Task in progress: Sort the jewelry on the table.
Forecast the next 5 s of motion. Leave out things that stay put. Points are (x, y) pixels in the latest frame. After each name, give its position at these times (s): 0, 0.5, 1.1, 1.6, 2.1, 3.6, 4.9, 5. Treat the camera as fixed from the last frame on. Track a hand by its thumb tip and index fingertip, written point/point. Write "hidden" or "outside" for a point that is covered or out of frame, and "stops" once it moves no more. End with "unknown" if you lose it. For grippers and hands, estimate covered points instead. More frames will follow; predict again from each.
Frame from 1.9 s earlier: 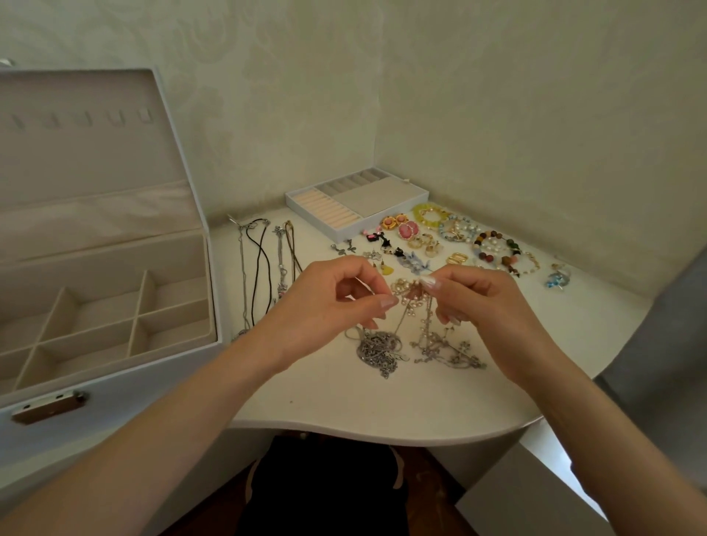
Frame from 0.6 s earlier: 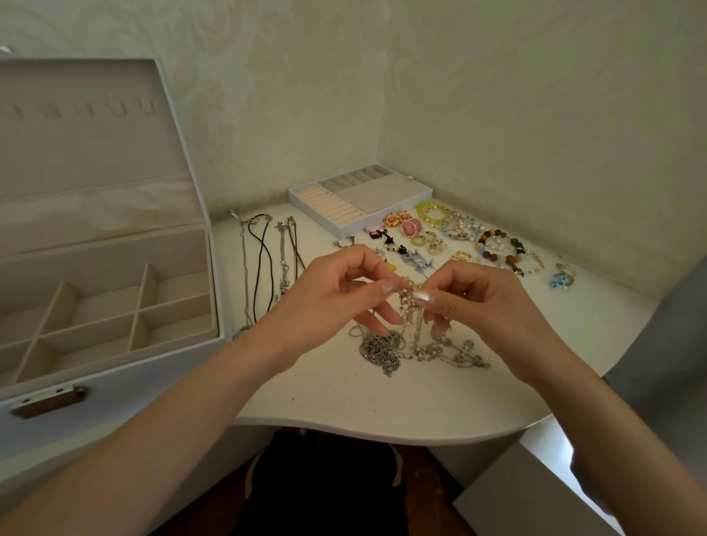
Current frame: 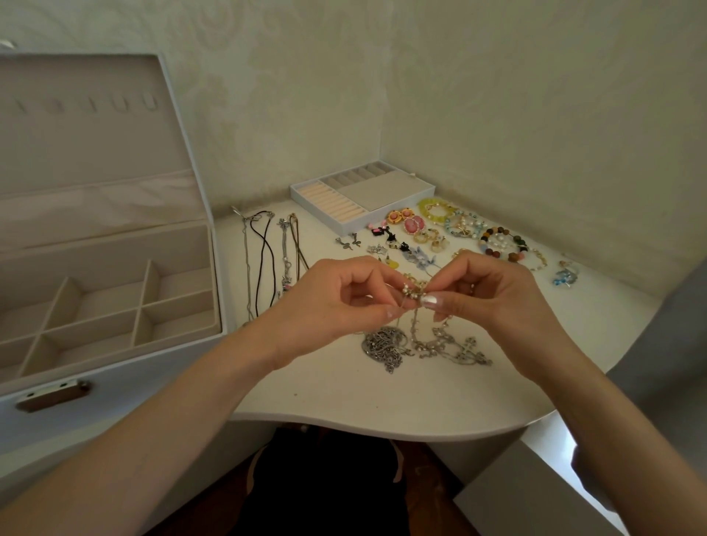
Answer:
pearl and gold chain necklace: (412, 294) (411, 298) (415, 304) (410, 287) (409, 288) (423, 278) (415, 285) (416, 288)
left hand: (394, 318)/(392, 316) (401, 326)/(401, 321) (406, 315)/(406, 297) (415, 313)/(413, 307) (396, 291)/(404, 285) (403, 292)/(398, 289) (405, 278)/(400, 276) (406, 279)/(402, 276)
right hand: (425, 306)/(428, 293) (410, 308)/(412, 294) (420, 296)/(422, 296) (413, 266)/(422, 279) (437, 266)/(411, 251) (434, 228)/(409, 221) (435, 272)/(410, 229) (430, 284)/(411, 224)

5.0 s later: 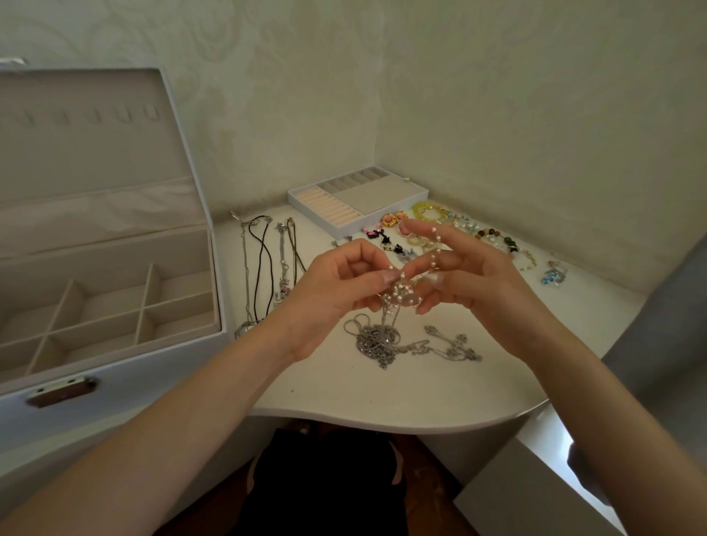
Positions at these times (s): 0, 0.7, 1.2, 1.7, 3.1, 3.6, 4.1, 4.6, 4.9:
pearl and gold chain necklace: (407, 287) (408, 281) (418, 273) (399, 278) (389, 281) (387, 284) (385, 287) (379, 274) (384, 266)
left hand: (397, 279)/(393, 275) (394, 287)/(399, 276) (407, 296)/(411, 296) (397, 296)/(395, 283) (386, 295)/(394, 271) (389, 305)/(412, 265) (394, 297)/(405, 268) (381, 267)/(396, 249) (381, 261)/(396, 239)
right hand: (421, 283)/(402, 227) (405, 285)/(429, 178) (411, 269)/(405, 193) (403, 263)/(390, 269) (408, 297)/(417, 299) (410, 297)/(408, 297) (424, 286)/(427, 290) (408, 313)/(412, 312) (393, 270)/(389, 255)

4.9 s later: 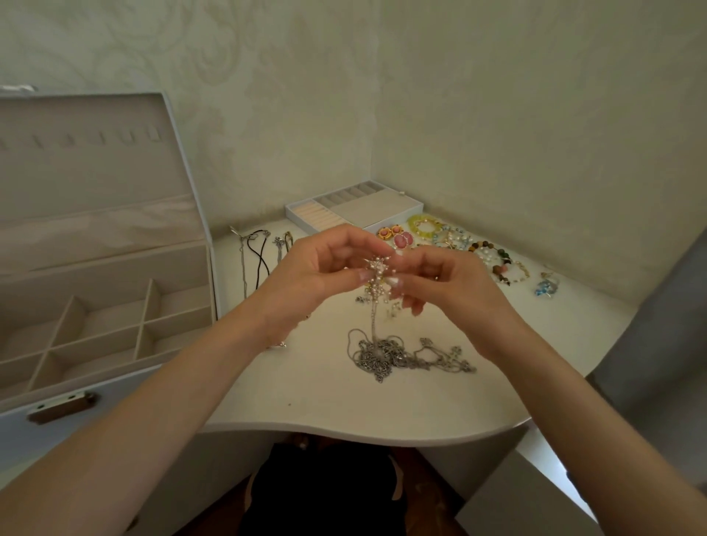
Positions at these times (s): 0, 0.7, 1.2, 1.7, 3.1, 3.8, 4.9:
pearl and gold chain necklace: (379, 281) (382, 224) (380, 215) (408, 248) (411, 282) (411, 283) (408, 288)
left hand: (376, 276)/(390, 255) (365, 230)/(373, 229) (383, 274)/(378, 254) (383, 262)/(390, 274) (366, 281)/(378, 281) (370, 270)/(378, 268) (365, 265)/(366, 272)
right hand: (388, 284)/(384, 269) (399, 180)/(390, 195) (392, 156)/(385, 174) (410, 193)/(412, 213) (412, 236)/(414, 244) (395, 251)/(398, 255) (389, 267)/(403, 264)

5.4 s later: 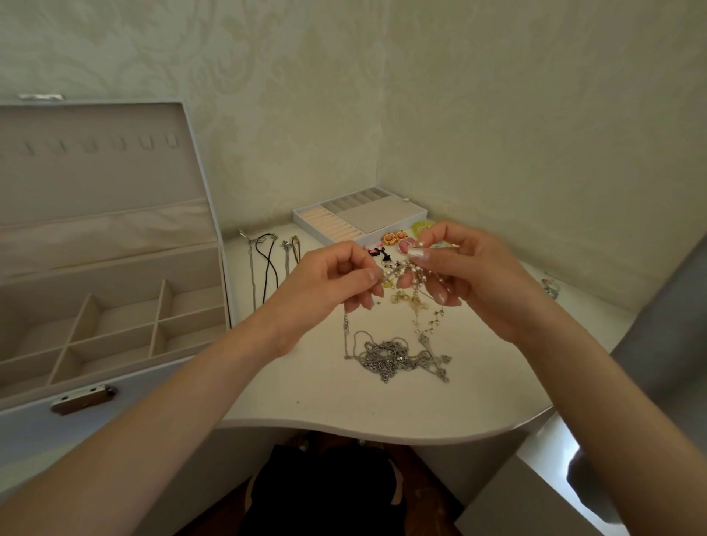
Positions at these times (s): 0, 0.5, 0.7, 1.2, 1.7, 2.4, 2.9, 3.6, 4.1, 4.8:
pearl and gold chain necklace: (415, 285) (413, 280) (408, 284) (399, 299) (409, 289) (391, 284) (395, 278) (394, 280) (400, 286) (410, 298)
left hand: (376, 276)/(380, 282) (384, 283)/(383, 287) (387, 275)/(385, 280) (374, 257)/(373, 261) (390, 290)/(393, 286) (380, 282)/(382, 277) (391, 271)/(390, 279) (393, 273)/(388, 292) (401, 306)/(373, 298) (372, 266)/(373, 267)
right hand: (410, 256)/(420, 253) (414, 259)/(420, 254) (401, 271)/(412, 267) (399, 281)/(408, 275) (412, 254)/(418, 255) (403, 253)/(408, 257) (405, 256)/(408, 257) (389, 289)/(413, 279) (392, 295)/(414, 282) (392, 295)/(412, 293)

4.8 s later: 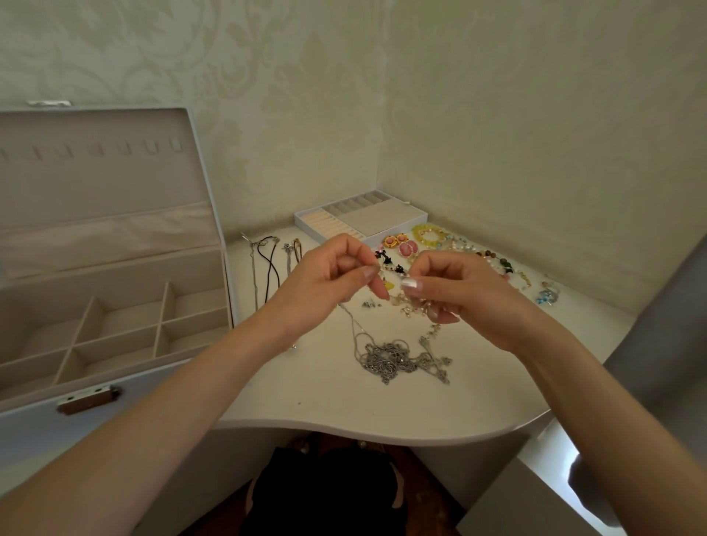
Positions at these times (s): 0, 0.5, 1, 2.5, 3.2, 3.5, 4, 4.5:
pearl and gold chain necklace: (411, 301) (423, 299) (419, 286) (454, 295) (456, 297) (458, 296) (464, 291) (401, 246)
tangled bunch of silver chains: (393, 360) (393, 360) (393, 360) (393, 360) (399, 360) (402, 359) (456, 367) (456, 367)
left hand: (374, 269)/(374, 269) (388, 277)/(380, 284) (392, 286)/(390, 297) (343, 249)/(363, 253) (386, 371)/(386, 323) (402, 383)/(392, 339) (453, 318)/(421, 292) (387, 220)/(396, 237)
right hand: (393, 297)/(413, 295) (415, 279)/(415, 276) (418, 270)/(415, 255) (435, 266)/(432, 279) (441, 257)/(434, 271) (444, 257)/(438, 271) (433, 255)/(436, 268) (401, 252)/(401, 244)

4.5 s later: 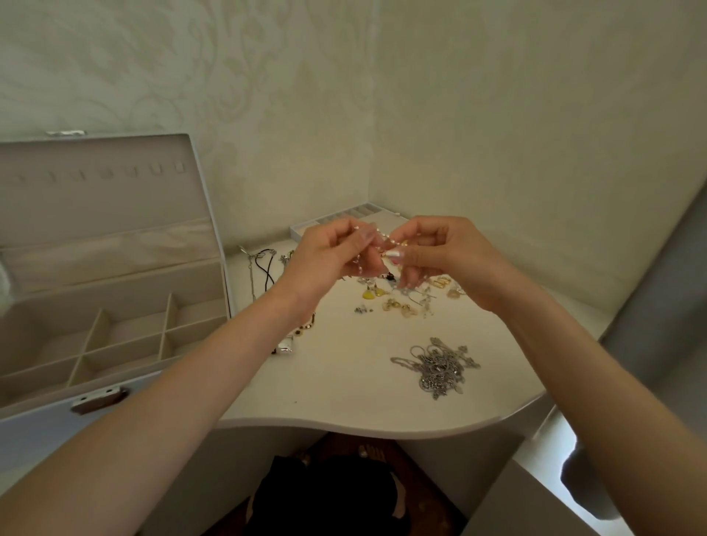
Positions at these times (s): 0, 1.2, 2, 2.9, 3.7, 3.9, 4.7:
pearl and gold chain necklace: (384, 252) (321, 274) (311, 279) (318, 289) stops
tangled bunch of silver chains: (440, 368) (440, 368) (440, 368) (440, 368) (427, 374) (418, 379) (392, 375)
left hand: (372, 229)/(380, 245) (310, 232)/(308, 233) (308, 256)/(307, 249) (406, 354)/(402, 338) (401, 384)/(410, 379) (386, 365)/(402, 378) (399, 358)/(400, 345)
right hand: (386, 258)/(385, 251) (340, 299)/(335, 285) (328, 312)/(314, 304) (441, 346)/(436, 339) (451, 361)/(449, 347) (455, 355)/(454, 351) (416, 372)/(412, 359)

